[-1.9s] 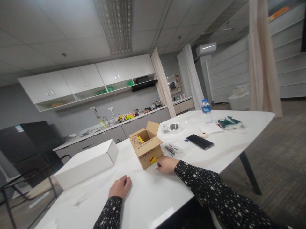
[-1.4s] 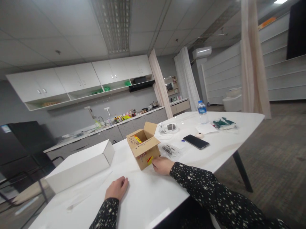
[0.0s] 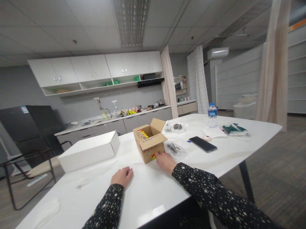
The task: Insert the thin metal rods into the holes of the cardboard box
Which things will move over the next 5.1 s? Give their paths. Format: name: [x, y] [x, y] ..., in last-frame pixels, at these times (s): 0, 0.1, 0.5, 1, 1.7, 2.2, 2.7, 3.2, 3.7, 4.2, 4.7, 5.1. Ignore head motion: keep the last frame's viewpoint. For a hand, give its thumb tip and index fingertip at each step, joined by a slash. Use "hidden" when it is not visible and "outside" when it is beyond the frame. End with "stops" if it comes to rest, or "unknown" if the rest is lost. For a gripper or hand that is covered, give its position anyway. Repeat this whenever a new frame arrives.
thin metal rod: hidden hidden hidden [157, 155] [159, 150] [156, 153] [156, 155] [156, 154] [155, 162] [169, 137] [166, 128] [162, 128]
right hand: [159, 158]/[157, 157] [158, 157]/[156, 156] [157, 156]/[155, 157] [159, 156]/[156, 156] [160, 153]/[157, 151] [160, 155]/[156, 153] [159, 157]/[156, 157] [157, 156]/[156, 159] [154, 161]/[151, 163] [169, 139]/[166, 139] [165, 130]/[163, 129] [161, 130]/[159, 128]

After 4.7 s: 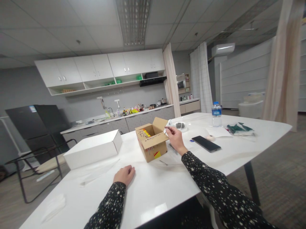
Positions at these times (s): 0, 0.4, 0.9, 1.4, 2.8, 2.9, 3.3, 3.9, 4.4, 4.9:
thin metal rod: [167, 128] [164, 128] [162, 128] [160, 127] hidden hidden hidden hidden hidden hidden
right hand: [167, 129]/[165, 128] [163, 129]/[161, 128] [162, 130]/[160, 129] [161, 132]/[157, 126] [180, 130]/[171, 131] [179, 130]/[169, 132] [170, 137]/[158, 146] [164, 143]/[153, 157] stops

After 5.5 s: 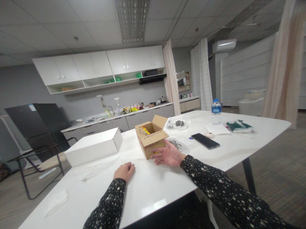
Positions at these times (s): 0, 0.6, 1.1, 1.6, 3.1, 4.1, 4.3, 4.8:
right hand: [164, 139]/[153, 152] [167, 137]/[152, 149] [158, 151]/[156, 153] [163, 161]/[164, 157] [163, 158]/[162, 157] [166, 158]/[163, 156] [166, 158]/[164, 155] [166, 159]/[163, 159]

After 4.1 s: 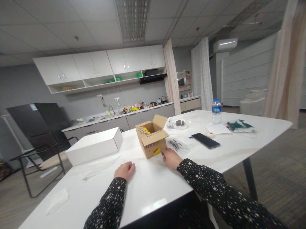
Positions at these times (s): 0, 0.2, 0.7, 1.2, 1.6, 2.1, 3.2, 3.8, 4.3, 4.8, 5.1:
thin metal rod: hidden hidden hidden hidden hidden hidden [170, 134] [166, 127] [164, 127] stops
right hand: [167, 157]/[163, 155] [167, 157]/[164, 154] [166, 159]/[163, 159] [167, 157]/[164, 155] [168, 159]/[166, 156] [168, 156]/[165, 154] [174, 133]/[173, 132] [167, 127]/[167, 126] [166, 127]/[165, 126] [165, 126]/[162, 124] [164, 125]/[163, 123]

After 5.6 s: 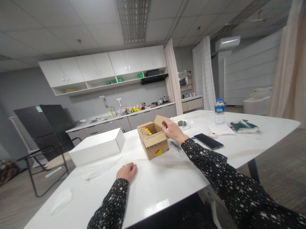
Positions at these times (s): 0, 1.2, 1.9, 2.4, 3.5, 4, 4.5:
right hand: [164, 127]/[162, 126] [163, 129]/[163, 133] [165, 131]/[162, 132] [164, 134]/[160, 133] [167, 142]/[165, 140] stops

